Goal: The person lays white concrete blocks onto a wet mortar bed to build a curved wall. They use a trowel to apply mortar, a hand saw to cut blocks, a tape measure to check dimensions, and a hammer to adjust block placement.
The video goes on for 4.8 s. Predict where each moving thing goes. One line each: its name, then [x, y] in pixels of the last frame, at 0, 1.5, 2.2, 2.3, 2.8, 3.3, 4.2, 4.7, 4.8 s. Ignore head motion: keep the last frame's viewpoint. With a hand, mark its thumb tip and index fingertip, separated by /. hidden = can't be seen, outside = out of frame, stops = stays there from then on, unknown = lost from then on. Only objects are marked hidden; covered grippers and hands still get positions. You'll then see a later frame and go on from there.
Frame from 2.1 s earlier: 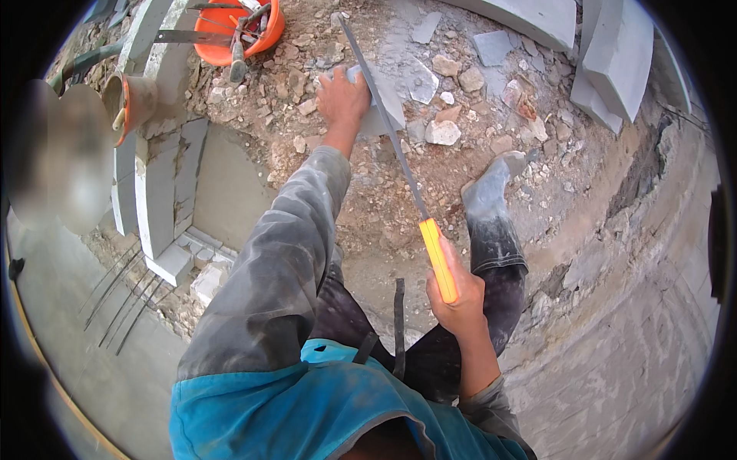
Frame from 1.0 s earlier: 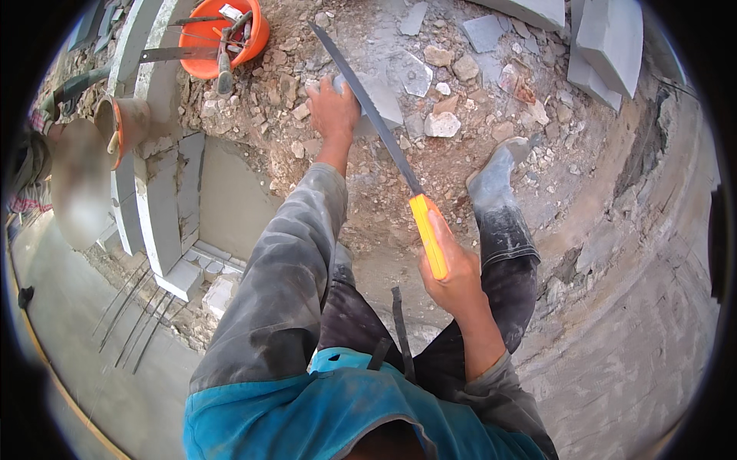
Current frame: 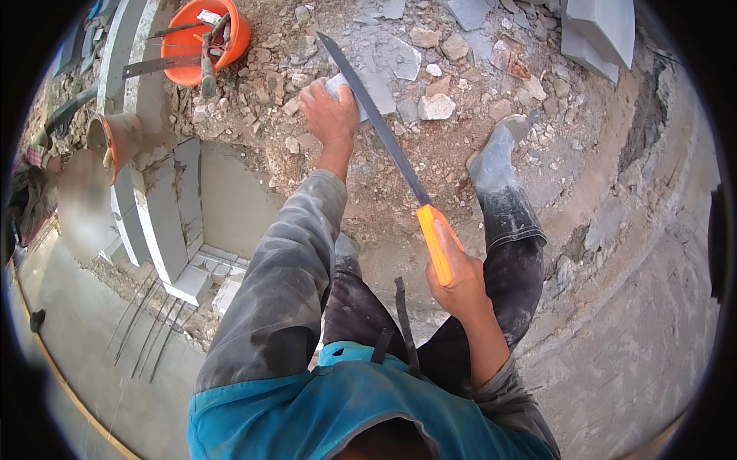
small white concrete block: [364, 95] [348, 109] [350, 112] [354, 110] [356, 111] [358, 119] [357, 111] [344, 109] [338, 105]
hand saw with orange handle: [401, 161] [386, 128] [383, 128] [383, 126] [393, 98] [397, 113] [388, 135] [381, 101] [380, 95]
left hand: [338, 89]/[318, 86] [320, 110]/[308, 101] [325, 114]/[312, 105] [330, 108]/[317, 100] [332, 106]/[318, 99] [351, 124]/[330, 110] [369, 135]/[320, 105] [350, 136]/[304, 97] [338, 129]/[297, 94]
right hand: [427, 260]/[436, 220] [424, 204]/[425, 173] [420, 224]/[422, 196] [421, 215]/[422, 187] [430, 175]/[430, 148] [441, 206]/[441, 181] [451, 232]/[449, 199] [434, 171]/[428, 141] [436, 159]/[431, 130]

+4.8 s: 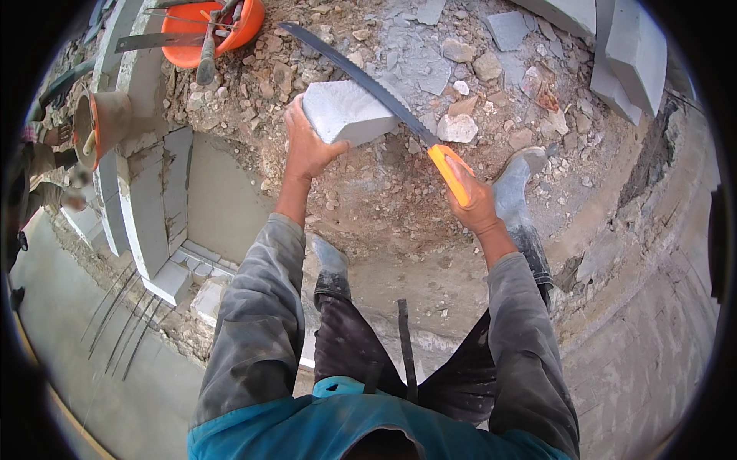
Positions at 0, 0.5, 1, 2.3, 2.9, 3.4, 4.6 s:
small white concrete block: [349, 113] [360, 114] [357, 115] [209, 332] [175, 337] [185, 306] [199, 288]
hand saw with orange handle: [394, 106] [391, 122] [460, 154] [456, 67] stops
left hand: [346, 140]/[303, 94] [351, 138]/[305, 96] [341, 140]/[296, 105] [205, 349]/[203, 356] [172, 343]/[177, 356] [181, 311]/[183, 325] [191, 292]/[190, 310]
right hand: [450, 186]/[450, 155] [467, 211]/[461, 177] [532, 261]/[534, 234] [547, 279]/[563, 251] [445, 320]/[446, 300] [400, 349]/[408, 331] [334, 324]/[337, 305]

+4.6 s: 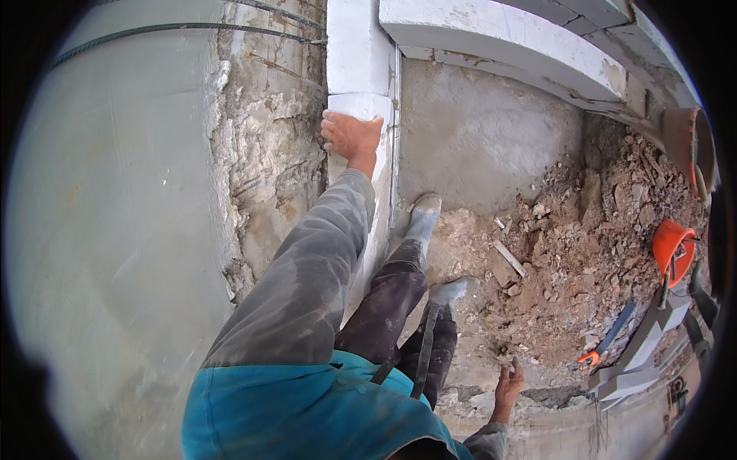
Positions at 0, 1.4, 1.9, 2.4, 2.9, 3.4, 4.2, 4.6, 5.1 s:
small white concrete block: [359, 112] [457, 117] [451, 125] [352, 214] stops
trowel with wooden handle: [702, 176] [702, 176] [702, 176] [702, 176] [702, 176] [702, 176] [687, 156] hidden [440, 129]
left hand: [379, 118]/[327, 116] [358, 189]/[320, 158] [378, 201]/[332, 169] [315, 235]/[302, 227] [340, 229]/[309, 228] [320, 230]/[281, 232] [433, 271]/[388, 263] [359, 270]/[323, 278] [333, 256]/[324, 261]
right hand: [506, 368]/[514, 358] [459, 164]/[482, 131] [458, 149]/[469, 111] [343, 227]/[323, 204] [424, 239]/[434, 188] [563, 324]/[585, 313] [687, 173]/[688, 171] unknown

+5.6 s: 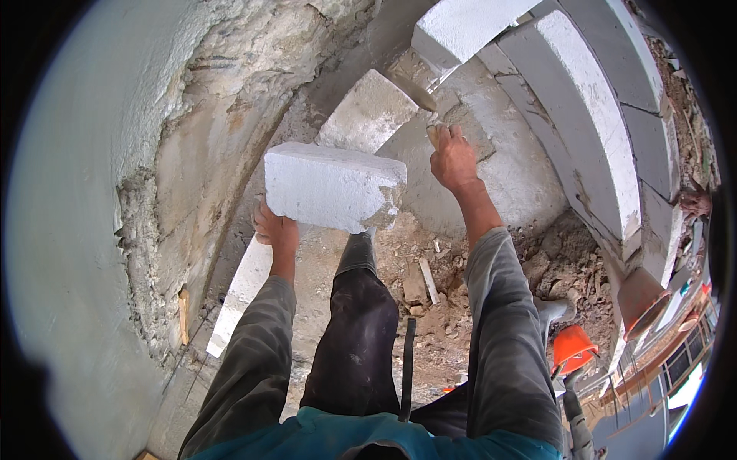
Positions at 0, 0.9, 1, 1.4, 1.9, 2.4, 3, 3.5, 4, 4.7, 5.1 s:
trowel with wooden handle: [421, 101] [407, 102] [411, 104] [417, 104] [636, 363] [631, 308] [634, 317] [633, 324] [485, 156] [442, 81] [454, 63]
left hand: [288, 207]/[262, 196] [286, 204]/[263, 197] [286, 204]/[265, 198] [283, 198]/[264, 193] [330, 243]/[306, 229] [630, 298]/[634, 277] [629, 301]/[636, 278] [538, 287]/[548, 258] [388, 296]/[381, 268] [381, 297]/[374, 268] [384, 296]/[374, 265]
right hand: [440, 153]/[441, 127] [429, 172]/[431, 136] [430, 184]/[433, 147] [435, 180]/[442, 145] [604, 375]/[616, 371] [629, 333]/[631, 326] [620, 341]/[626, 333] [606, 338]/[616, 333] [484, 208]/[490, 194] [449, 130]/[453, 125] [471, 122]/[471, 123]

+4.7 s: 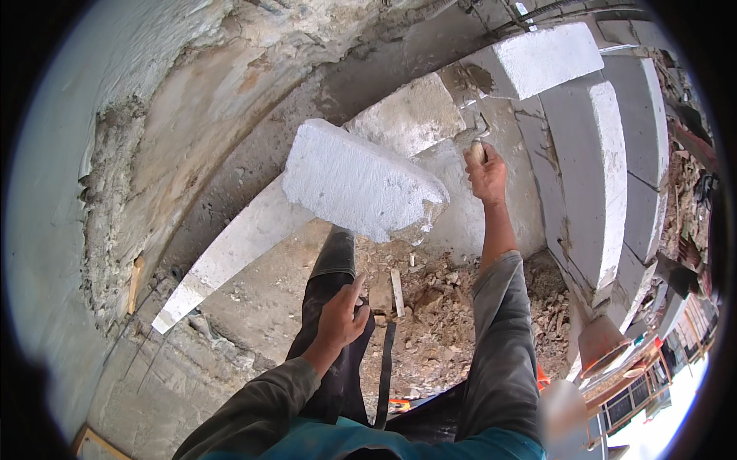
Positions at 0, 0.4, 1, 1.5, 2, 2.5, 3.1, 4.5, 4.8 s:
small white concrete block: [363, 182] [363, 182] [363, 182] [363, 182] [363, 182] [360, 185] [472, 283] [607, 397] [605, 393]
trowel with wooden handle: [474, 103] [502, 93] [534, 99] [474, 100] [474, 194] [393, 180] [600, 370] [595, 380] [587, 383]
left hand: [363, 306]/[362, 274] [367, 305]/[364, 272] [367, 305]/[367, 274] [341, 285]/[329, 257] [269, 202]/[239, 165] [319, 176]/[309, 137] [403, 286]/[405, 191] [578, 392]/[630, 381] [571, 387]/[630, 374]
right hand: [469, 153]/[471, 148] [502, 154]/[499, 154] [499, 149]/[497, 151] [475, 144]/[480, 141] [459, 257]/[468, 236] [413, 275]/[417, 241] [565, 390]/[569, 384] [539, 412]/[566, 406] [532, 414]/[561, 405]

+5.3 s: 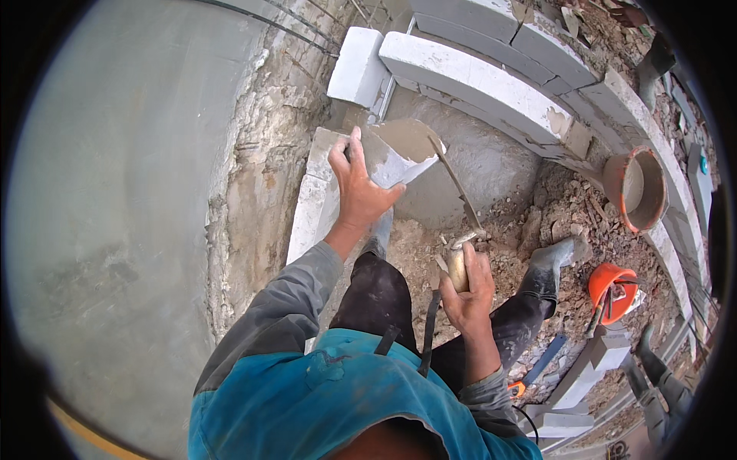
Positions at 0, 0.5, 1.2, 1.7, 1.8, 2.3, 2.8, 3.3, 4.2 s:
small white concrete block: [394, 153] [328, 119] [345, 118] [348, 118] [348, 118] [344, 117] [350, 115] [343, 117] [343, 117]
trowel with wooden handle: [461, 193] [475, 213] [475, 214] [466, 207] [467, 205] [446, 194] [387, 155] [360, 104] [305, 97]
left hand: [401, 182]/[355, 129] [335, 130]/[293, 106] [350, 125]/[314, 104] [355, 125]/[320, 104] [355, 125]/[319, 105] [333, 131]/[313, 127] [358, 130]/[334, 125] [356, 130]/[332, 127] [337, 138]/[323, 133]
right hand: [450, 275]/[466, 242] [455, 271]/[472, 248] [454, 267]/[470, 247] [446, 258]/[463, 241] [446, 256]/[463, 239] [437, 244]/[447, 229] [385, 195]/[388, 196] [363, 147]/[372, 135] [329, 94]/[331, 89]

